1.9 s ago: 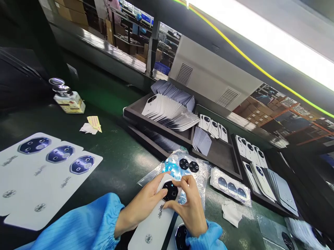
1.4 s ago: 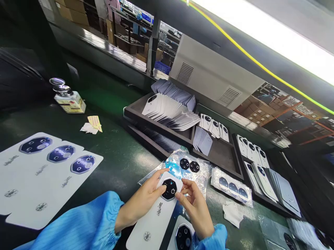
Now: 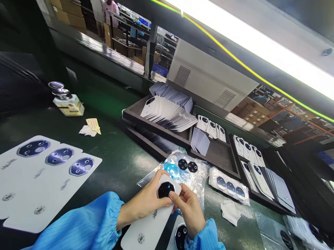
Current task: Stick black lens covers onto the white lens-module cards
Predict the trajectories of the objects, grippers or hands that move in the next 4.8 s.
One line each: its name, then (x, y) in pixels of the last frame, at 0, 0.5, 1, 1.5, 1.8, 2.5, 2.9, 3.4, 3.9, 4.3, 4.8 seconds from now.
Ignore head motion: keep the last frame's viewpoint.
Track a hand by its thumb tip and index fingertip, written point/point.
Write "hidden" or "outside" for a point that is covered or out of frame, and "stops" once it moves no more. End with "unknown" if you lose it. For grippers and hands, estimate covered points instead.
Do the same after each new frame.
white lens-module card: (150, 217) (151, 219) (164, 222) (155, 223) (158, 214) (160, 207) (163, 212) (173, 189) (171, 200) (168, 202) (167, 203)
black lens cover: (165, 190) (163, 196) (169, 198) (165, 198) (170, 191) (171, 185) (171, 189) (172, 166) (174, 173) (172, 174) (173, 176)
left hand: (169, 199)/(169, 178) (172, 184)/(167, 188) (175, 186)/(164, 187) (172, 183)/(163, 187) (172, 191)/(172, 184) (173, 186)/(171, 184) (175, 180)/(170, 185) (173, 157)/(172, 162) (180, 175)/(173, 163) (181, 178)/(174, 166) (181, 181)/(176, 167)
right hand: (170, 190)/(170, 193) (172, 188)/(171, 198) (177, 179)/(179, 196) (170, 184)/(171, 195) (175, 182)/(178, 193) (178, 192)/(178, 191) (178, 191)/(179, 194) (181, 196)/(178, 205) (180, 199)/(177, 204) (173, 203)/(171, 209) (174, 204)/(174, 210)

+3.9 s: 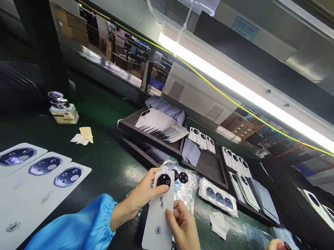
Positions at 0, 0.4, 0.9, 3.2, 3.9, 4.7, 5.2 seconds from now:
white lens-module card: (160, 210) (156, 213) (156, 214) outside stops
black lens cover: (164, 182) (162, 183) (163, 185) outside stops
white lens-module card: hidden hidden hidden outside (152, 226) stops
black lens cover: (175, 175) (175, 175) (175, 175) (174, 176) (175, 177) (182, 193) (179, 196)
left hand: (169, 183)/(164, 171) (170, 186)/(165, 175) (171, 189)/(166, 176) outside (157, 203)/(161, 196) (162, 198)/(162, 197) (159, 201)/(161, 195)
right hand: (168, 206)/(165, 214) (161, 212)/(160, 220) (163, 212)/(162, 221) (170, 176)/(172, 170) (174, 181)/(173, 171) (183, 200)/(181, 187) (182, 204)/(179, 190)

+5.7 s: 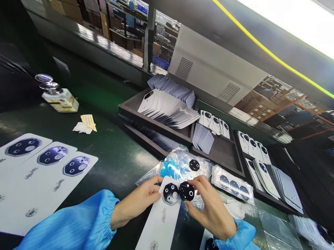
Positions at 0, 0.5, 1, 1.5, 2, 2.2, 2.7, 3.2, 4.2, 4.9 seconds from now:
white lens-module card: (161, 218) (162, 214) (161, 211) (161, 210) (149, 208) (148, 209) (150, 206) (156, 199) (162, 195) (162, 219)
black lens cover: (187, 191) (187, 191) (186, 191) (187, 192) (188, 196) (188, 198) (189, 200) (189, 204) (194, 197) (171, 195)
left hand: (168, 194)/(171, 185) (169, 192)/(170, 184) (169, 189)/(170, 182) (171, 188)/(170, 182) (168, 186)/(175, 182) (166, 189)/(175, 184) (164, 192)/(176, 190) (168, 190)/(176, 192) (172, 177)/(179, 171) (166, 198)/(170, 191)
right hand: (190, 199)/(186, 185) (191, 199)/(186, 185) (191, 198)/(186, 184) (190, 198)/(186, 185) (192, 204)/(188, 186) (192, 207)/(188, 188) (193, 209)/(189, 190) (193, 213)/(189, 192) (197, 205)/(193, 187) (178, 203)/(172, 185)

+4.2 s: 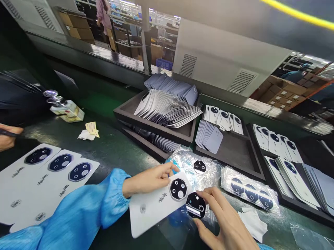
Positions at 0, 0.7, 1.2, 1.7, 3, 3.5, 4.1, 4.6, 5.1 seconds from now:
white lens-module card: (159, 203) (156, 232) (154, 233) (155, 233) (145, 229) (144, 230) (145, 224) (141, 227) (141, 228)
black lens cover: (196, 206) (169, 203) (168, 202) (168, 202) (158, 200) (160, 199) (159, 194) (157, 196) (158, 197)
left hand: (171, 182)/(179, 175) (161, 207)/(167, 199) (161, 205)/(167, 198) (162, 204)/(168, 196) (160, 188)/(162, 193) (158, 190)/(161, 195) (157, 184)/(156, 193) (163, 205)/(163, 190) (161, 206)/(164, 190)
right hand: (200, 215)/(194, 194) (177, 212)/(168, 191) (175, 211)/(168, 192) (176, 210)/(168, 191) (163, 204)/(162, 184) (158, 209)/(162, 185) (167, 199)/(169, 200) (162, 203)/(166, 213) (164, 202)/(169, 213)

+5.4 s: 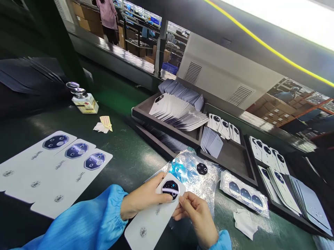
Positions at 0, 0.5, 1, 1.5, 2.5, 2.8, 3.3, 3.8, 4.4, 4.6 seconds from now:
white lens-module card: (156, 212) (150, 212) (153, 218) (158, 219) (155, 218) (152, 222) (153, 228) (155, 235) (147, 219) (145, 217)
black lens cover: (170, 190) (164, 192) (167, 193) (170, 193) (168, 196) (165, 200) (166, 203) (166, 208) (164, 198) (164, 198)
left hand: (174, 196)/(173, 184) (174, 183)/(168, 184) (175, 178)/(171, 183) (175, 190)/(171, 185) (176, 181)/(169, 188) (179, 186)/(169, 187) (180, 190)/(171, 188) (178, 194)/(168, 193) (177, 182)/(175, 186) (178, 183)/(177, 187)
right hand: (179, 194)/(177, 205) (171, 196)/(170, 208) (172, 189)/(172, 193) (176, 186)/(174, 193) (178, 192)/(174, 201) (175, 193)/(173, 203) (174, 196)/(173, 202) (173, 196)/(175, 206) (174, 197)/(167, 203) (175, 201)/(165, 208)

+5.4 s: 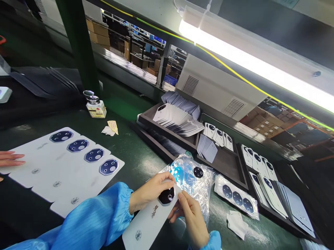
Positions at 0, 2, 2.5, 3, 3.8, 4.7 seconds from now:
white lens-module card: (151, 216) hidden hidden hidden outside outside
black lens cover: (166, 195) hidden hidden hidden outside outside
small stack of grey-blue cards: (207, 149) (208, 152) (214, 151) (214, 150) (209, 149) (209, 154)
left hand: (180, 182)/(175, 184) (204, 157)/(199, 146) (206, 160)/(210, 152) (214, 157)/(212, 152) (207, 160)/(206, 152) outside
right hand: (179, 190)/(172, 203) outside outside (213, 147)/(214, 147) unknown

